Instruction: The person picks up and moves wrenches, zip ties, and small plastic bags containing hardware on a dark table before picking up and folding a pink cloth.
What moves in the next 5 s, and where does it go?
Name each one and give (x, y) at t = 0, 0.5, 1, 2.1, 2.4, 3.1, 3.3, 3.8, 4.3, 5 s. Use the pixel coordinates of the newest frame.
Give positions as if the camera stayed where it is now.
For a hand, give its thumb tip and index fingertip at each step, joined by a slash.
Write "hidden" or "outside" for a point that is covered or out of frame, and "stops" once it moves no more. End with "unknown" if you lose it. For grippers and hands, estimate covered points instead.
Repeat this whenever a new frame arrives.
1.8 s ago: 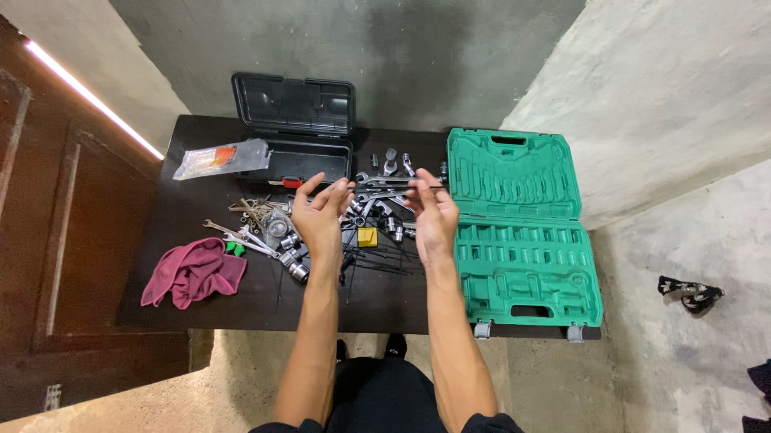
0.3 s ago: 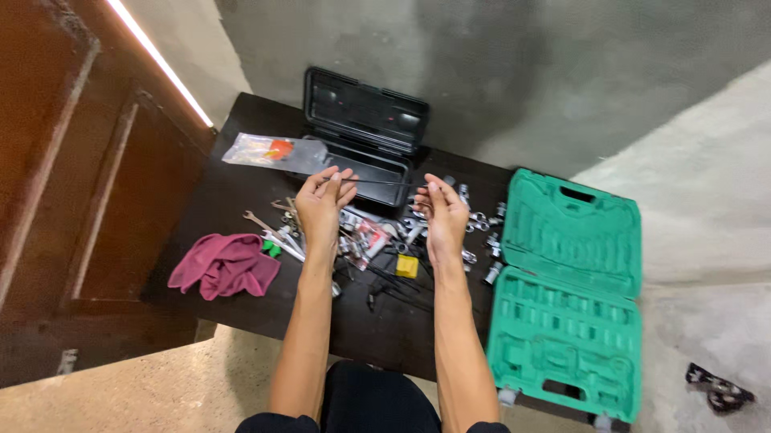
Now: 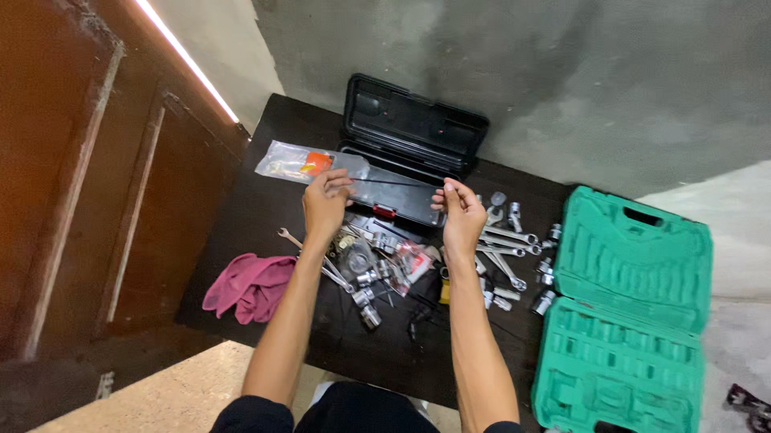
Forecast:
black zip tie: (395, 183) (409, 176) (392, 169) hidden hidden hidden hidden hidden hidden hidden
black zip tie: hidden hidden hidden hidden hidden hidden hidden hidden (515, 301) (547, 284)
left hand: (346, 190)/(344, 173) (342, 201)/(355, 151) (342, 191)/(355, 146) (362, 208)/(370, 153) (426, 227)/(438, 173) (502, 298)/(509, 288) (506, 306)/(516, 297) (505, 297)/(513, 292) (504, 304)/(507, 299) (539, 286)/(540, 280)
right hand: (449, 187)/(445, 181) (456, 181)/(453, 176) (434, 171)/(431, 167) (420, 188)/(412, 185) (490, 224)/(481, 218) (528, 306)/(528, 299) (522, 315)/(527, 310) (518, 321)/(524, 314) (523, 315)/(525, 304) (572, 308)/(568, 298)

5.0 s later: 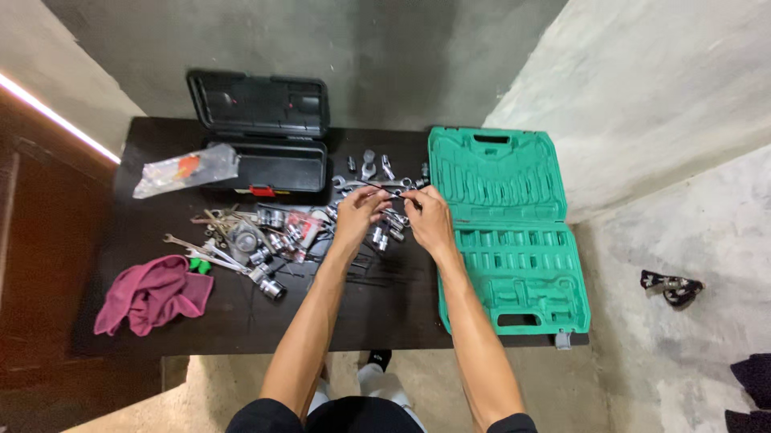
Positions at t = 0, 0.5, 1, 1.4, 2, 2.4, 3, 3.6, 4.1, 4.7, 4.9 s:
black zip tie: (385, 190) (331, 180) (321, 197) (316, 199) (318, 195) (328, 196) (323, 210) (301, 209) (313, 212) (317, 207) (319, 208)
left hand: (380, 194)/(383, 191) (273, 177)/(279, 174) (304, 199)/(302, 193) (282, 200)/(274, 193) (258, 198)/(257, 192) (271, 201)/(271, 189) (320, 209)/(318, 202) (268, 210)/(269, 206) (280, 211)/(281, 205) (261, 205)/(262, 202) (262, 204)/(266, 201)
right hand: (407, 201)/(404, 196) (412, 181)/(410, 179) (327, 197)/(325, 194) (368, 197)/(364, 197) (389, 193)/(382, 189) (388, 194)/(379, 186) (338, 207)/(338, 208) (370, 204)/(366, 208) (340, 210)/(334, 210) (384, 202)/(380, 204) (392, 200)/(380, 200)

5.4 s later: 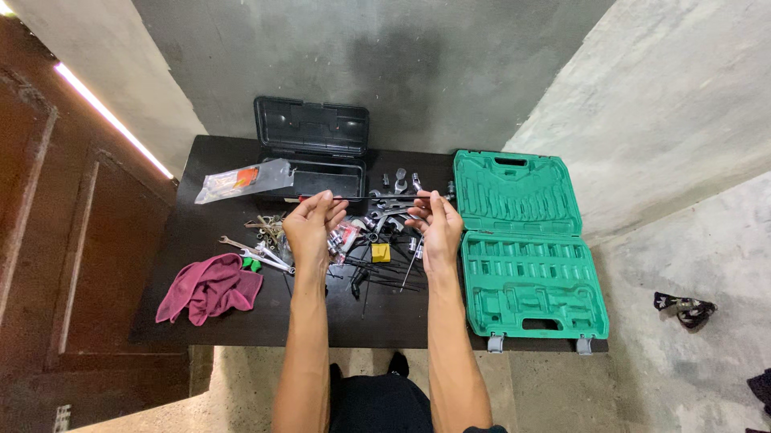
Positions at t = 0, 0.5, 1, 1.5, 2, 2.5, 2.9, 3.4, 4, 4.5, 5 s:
black zip tie: (371, 197) (371, 197) (376, 199) (382, 195) (383, 193) (380, 192) (358, 185) (305, 167) (311, 153) (282, 154) hidden
long clear plastic bag with orange label: (245, 180) (245, 180) (245, 180) (245, 180) (245, 180) (245, 180) (245, 180) (245, 180) (234, 180) (233, 169) (234, 161)
left hand: (326, 195)/(330, 193) (339, 196)/(333, 186) (372, 200)/(369, 194) (341, 191)/(334, 181) (360, 193)/(353, 183) (354, 189)/(350, 183) (362, 195)/(367, 187) (299, 184)/(306, 183) (270, 195)/(270, 153) (272, 188)/(266, 143) (272, 182)/(265, 138)
right hand: (436, 194)/(420, 194) (413, 197)/(403, 195) (394, 202)/(392, 202) (432, 192)/(420, 193) (412, 194)/(400, 189) (448, 188)/(444, 186) (385, 167)/(382, 153) (313, 146)/(312, 137) (345, 140)/(347, 138) (311, 144)/(312, 143) (289, 145)/(286, 146)

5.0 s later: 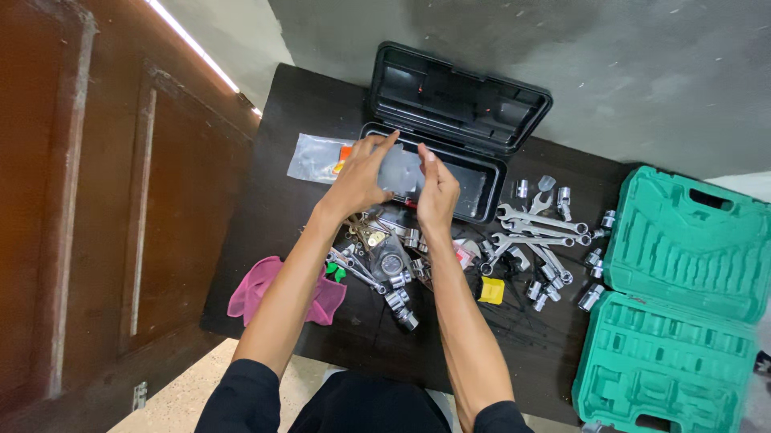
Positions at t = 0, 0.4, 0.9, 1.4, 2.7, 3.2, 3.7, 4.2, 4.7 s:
long clear plastic bag with orange label: (346, 161) (342, 168) (329, 157) stops
small plastic hardware bag with red label: (465, 254) (465, 254) (465, 254) (465, 254) (451, 259) (465, 257) (503, 259) (585, 292) (595, 297)
left hand: (391, 198)/(394, 132) (396, 210)/(404, 141) (457, 244)/(461, 182) (476, 289)/(479, 268) (430, 274)/(433, 252) (432, 276)/(430, 252) (475, 280)/(460, 264) (569, 317)/(564, 309) (616, 327)/(613, 307)
right hand: (430, 156)/(421, 147) (448, 185)/(442, 176) (532, 241)/(524, 232) (537, 279)/(532, 269) (459, 269)/(479, 250) (482, 270)/(491, 255) (520, 282)/(523, 270) (613, 335)/(622, 311) (610, 330)/(594, 314)

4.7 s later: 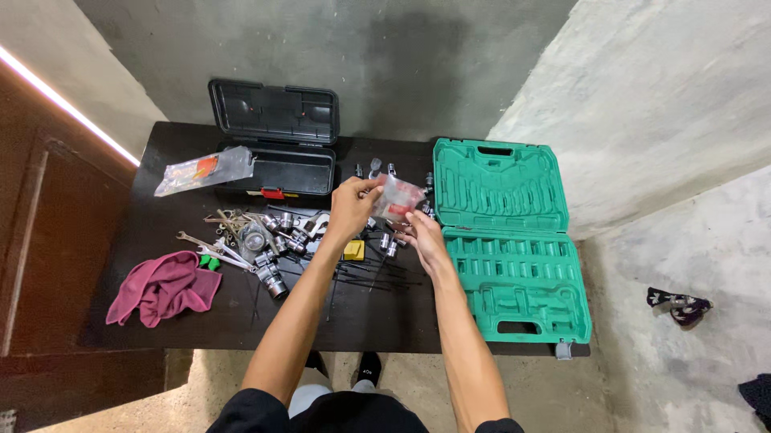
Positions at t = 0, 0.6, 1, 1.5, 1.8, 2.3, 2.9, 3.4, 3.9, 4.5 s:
small plastic hardware bag with red label: (396, 200) (390, 205) (384, 209) (338, 216) (329, 213) (322, 225) stops
pink cloth: (164, 289) (164, 289) (164, 289) (164, 289) (164, 289) (164, 289) (174, 285) (141, 279) (172, 194) (293, 197)
left hand: (381, 189)/(379, 180) (378, 207)/(377, 205) (371, 209)/(372, 203) (323, 230)/(317, 222) (316, 232)/(303, 217) (241, 231)/(232, 223) (140, 309)/(126, 302) (64, 236)/(66, 224) outside (131, 136)/(141, 130)
right hand: (408, 215)/(399, 211) (413, 205)/(405, 199) (407, 209)/(405, 201) (357, 223)/(362, 211) (348, 223)/(353, 205) (286, 215)/(284, 206) (172, 287)/(168, 267) (118, 247)/(121, 242) (249, 229)/(244, 219) (385, 172)/(391, 169)

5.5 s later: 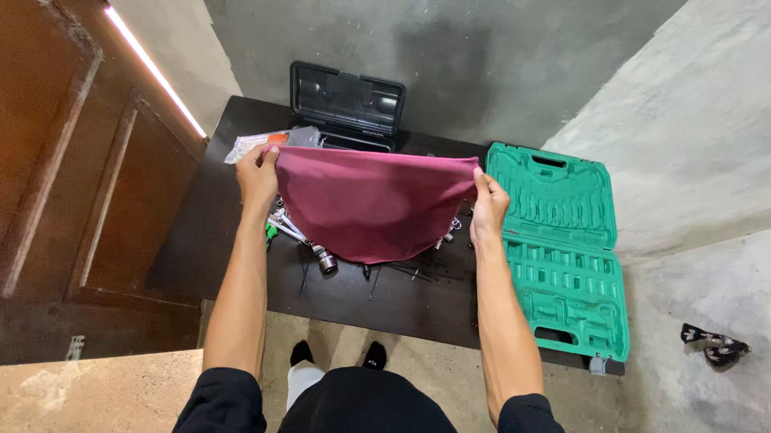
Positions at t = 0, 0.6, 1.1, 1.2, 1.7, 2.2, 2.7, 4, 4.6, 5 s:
pink cloth: (373, 202) (387, 216) (384, 229) (383, 229) (383, 228) (413, 220) (421, 197) (386, 182) (441, 141) (465, 121)
left hand: (275, 148)/(276, 144) (347, 159)/(346, 166) (387, 172)/(393, 168) (390, 176)/(397, 170) (372, 165)/(381, 171) (409, 162)/(406, 157) (391, 191)/(392, 181) (377, 131)/(379, 118) (405, 106)/(401, 96) (430, 86)/(432, 78)
right hand: (476, 172)/(468, 176) (449, 172)/(446, 171) (398, 180)/(400, 169) (395, 181)/(396, 169) (399, 180)/(400, 175) (429, 157)/(426, 150) (461, 144)/(460, 135) (477, 154)/(474, 147) (516, 106)/(515, 100) (545, 106)/(543, 101)

